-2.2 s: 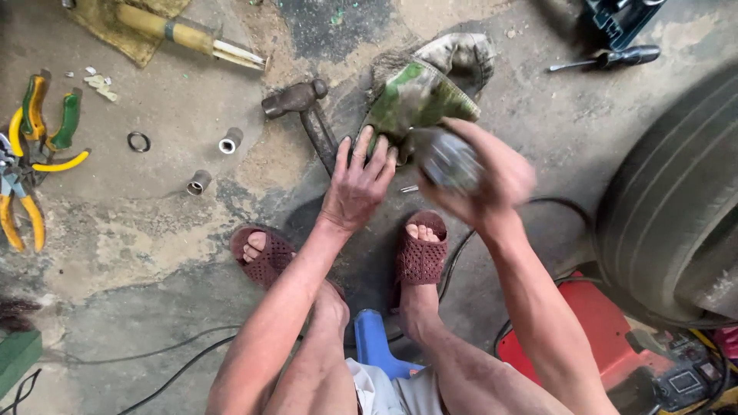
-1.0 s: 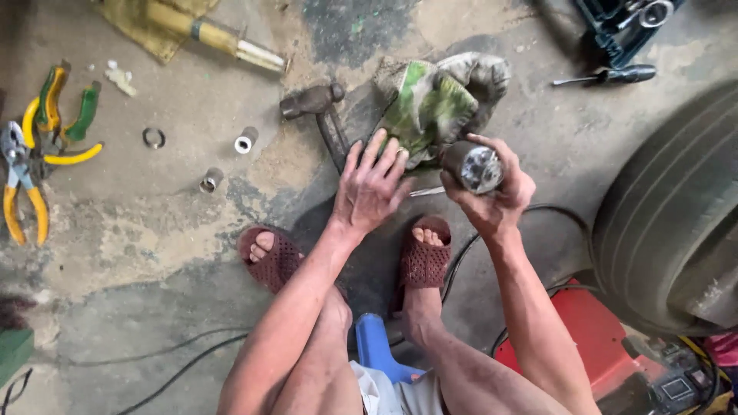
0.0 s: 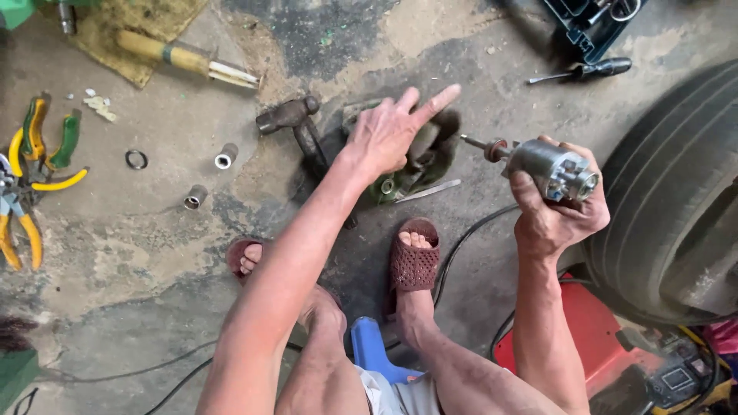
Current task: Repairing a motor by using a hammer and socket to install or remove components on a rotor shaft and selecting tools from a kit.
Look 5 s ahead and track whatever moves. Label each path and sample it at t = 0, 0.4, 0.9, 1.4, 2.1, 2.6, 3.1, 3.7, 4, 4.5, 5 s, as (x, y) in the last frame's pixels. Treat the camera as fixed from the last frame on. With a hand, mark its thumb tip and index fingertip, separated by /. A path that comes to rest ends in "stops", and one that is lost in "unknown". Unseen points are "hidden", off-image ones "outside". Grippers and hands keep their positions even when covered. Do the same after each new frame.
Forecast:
metal motor rotor with shaft: (547, 169) (545, 179) (507, 227) (492, 209) (445, 167) (409, 210) (392, 234) (386, 267) (429, 240) (442, 231) (446, 225)
dirty green and white rag: (413, 150) (399, 150) (401, 143) (401, 141) (396, 138) (454, 127) stops
left hand: (391, 136)/(448, 86) (375, 176)/(398, 138) (387, 145)/(392, 130) (390, 143)/(392, 124) (389, 149)/(393, 130) (405, 231)/(401, 194) (384, 260)/(376, 222) (379, 281)/(364, 229) (390, 244)/(392, 228) (401, 162)/(412, 157) (399, 175)/(404, 168)
right hand: (516, 168)/(557, 150) (510, 182)/(553, 156) (464, 240)/(527, 193) (449, 215)/(504, 178) (412, 191)/(446, 148) (390, 231)/(408, 182) (383, 242)/(390, 206) (386, 281)/(388, 240) (408, 261)/(436, 223) (419, 252)/(444, 210) (424, 238)/(448, 203)

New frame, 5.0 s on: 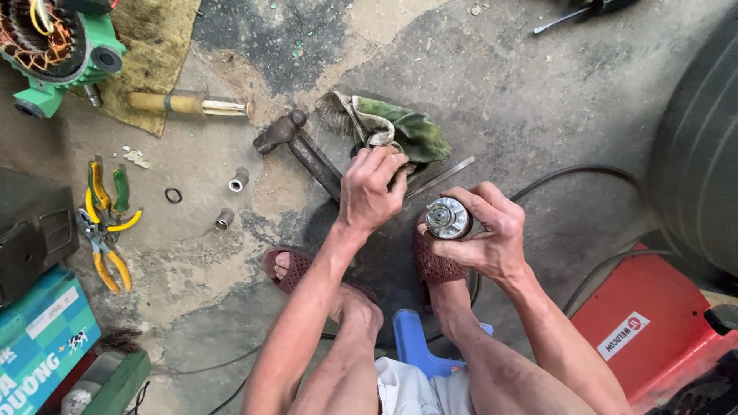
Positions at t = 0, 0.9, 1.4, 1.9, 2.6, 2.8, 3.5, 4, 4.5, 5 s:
metal motor rotor with shaft: (446, 218) (391, 172) (396, 171) (399, 167) (409, 174) (407, 178) (414, 179) (417, 180) (422, 181) (412, 169)
small round metal bearing: hidden (376, 171) (387, 177) (394, 175) (411, 199) (412, 205) (423, 208) (424, 208) (424, 196) (412, 189)
left hand: (402, 169)/(405, 161) (369, 168)/(364, 151) (380, 171)/(378, 155) (383, 174)/(385, 158) (400, 202)/(399, 183) (401, 209)/(399, 193) (412, 210)/(415, 197) (414, 210)/(417, 197) (417, 194)/(421, 180) (409, 199)/(414, 166)
right hand: (425, 234)/(444, 195) (373, 191)/(385, 140) (380, 190)/(390, 140) (399, 209)/(419, 143) (426, 200)/(423, 186) (426, 206)/(423, 193) (431, 204)/(431, 199) (432, 202)/(431, 200) (439, 185)/(435, 184) (422, 198)/(421, 179)

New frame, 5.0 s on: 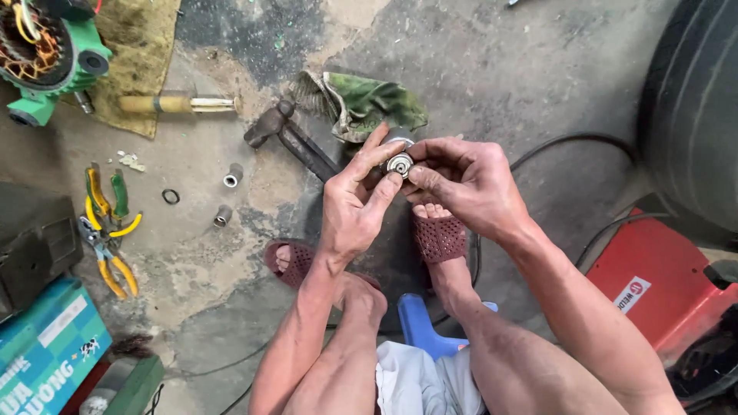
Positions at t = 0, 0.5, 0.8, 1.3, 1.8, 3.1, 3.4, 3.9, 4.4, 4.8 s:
metal motor rotor with shaft: (399, 145) (397, 147) (394, 159) (406, 149) (414, 150) (414, 165) (412, 166) (412, 169) (415, 166) (434, 175)
black-handled flathead screwdriver: (513, 2) (513, 2) (513, 2) outside (490, 178) (456, 160) (452, 159) (445, 160) (448, 156) (464, 162)
small round metal bearing: (400, 166) (401, 168) (397, 167) (407, 158) (414, 158) (424, 168) (423, 169) (420, 172) (425, 168) (443, 176)
left hand: (398, 175)/(400, 143) (398, 174)/(401, 144) (398, 175)/(401, 139) (415, 171)/(413, 142) (429, 173)/(427, 142) (444, 178)/(430, 154) (443, 177)/(431, 154) (441, 179)/(431, 157) (446, 172)/(434, 153) (462, 178)/(452, 162)
right hand: (411, 174)/(409, 156) (409, 172)/(411, 154) (407, 165)/(403, 149) (546, 3)/outside (489, 143)/(479, 130) (460, 169)/(439, 166) (453, 169)/(432, 164) (452, 168)/(432, 164) (452, 165)/(433, 163) (471, 178)/(451, 170)

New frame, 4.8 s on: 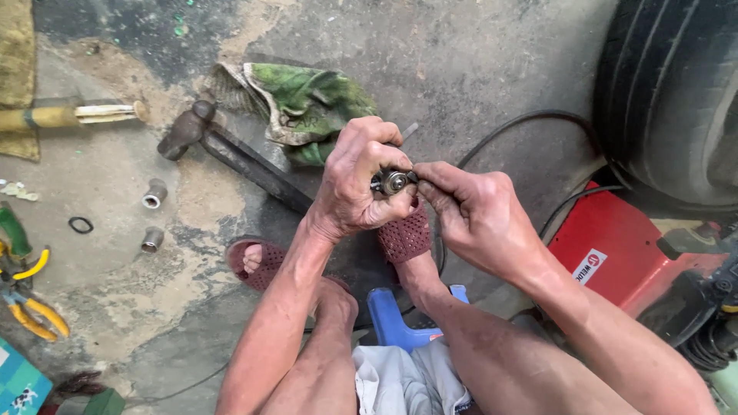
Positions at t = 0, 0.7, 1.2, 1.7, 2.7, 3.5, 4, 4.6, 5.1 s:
metal motor rotor with shaft: (385, 181) (365, 170) (363, 174) (363, 174) (382, 182) (385, 182) (368, 180) (372, 183) (378, 188)
black-handled flathead screwdriver: (415, 179) (414, 181) (400, 180) (396, 178) (415, 192) (409, 184) (392, 188) stops
small round metal bearing: (395, 181) (377, 173) (375, 177) (374, 175) (393, 181) (395, 181) (379, 180) (384, 184) (392, 185)
left hand: (417, 183)/(404, 165) (408, 189)/(386, 155) (402, 195)/(383, 159) (404, 191)/(385, 158) (418, 193)/(404, 168) (423, 195)/(408, 168) (408, 196)/(392, 167) (403, 189)/(397, 171) (408, 189)/(405, 173)
right hand: (426, 184)/(403, 175) (417, 176)/(391, 165) (410, 171)/(387, 167) (407, 172)/(382, 162) (423, 179)/(400, 173) (423, 174)/(401, 170) (417, 178)/(392, 168) (413, 180)/(392, 172) (419, 186)/(400, 184)

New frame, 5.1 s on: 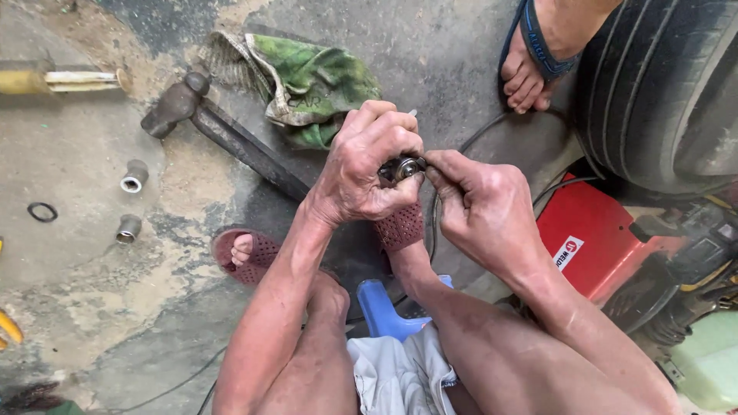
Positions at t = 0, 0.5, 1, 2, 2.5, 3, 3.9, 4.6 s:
right hand: (436, 168)/(417, 167) (437, 167)/(421, 168) (436, 172)/(427, 177) (418, 165)/(423, 184) (420, 159)/(429, 183) (432, 158)/(433, 177) (439, 159)/(438, 178) (441, 164)/(446, 187)

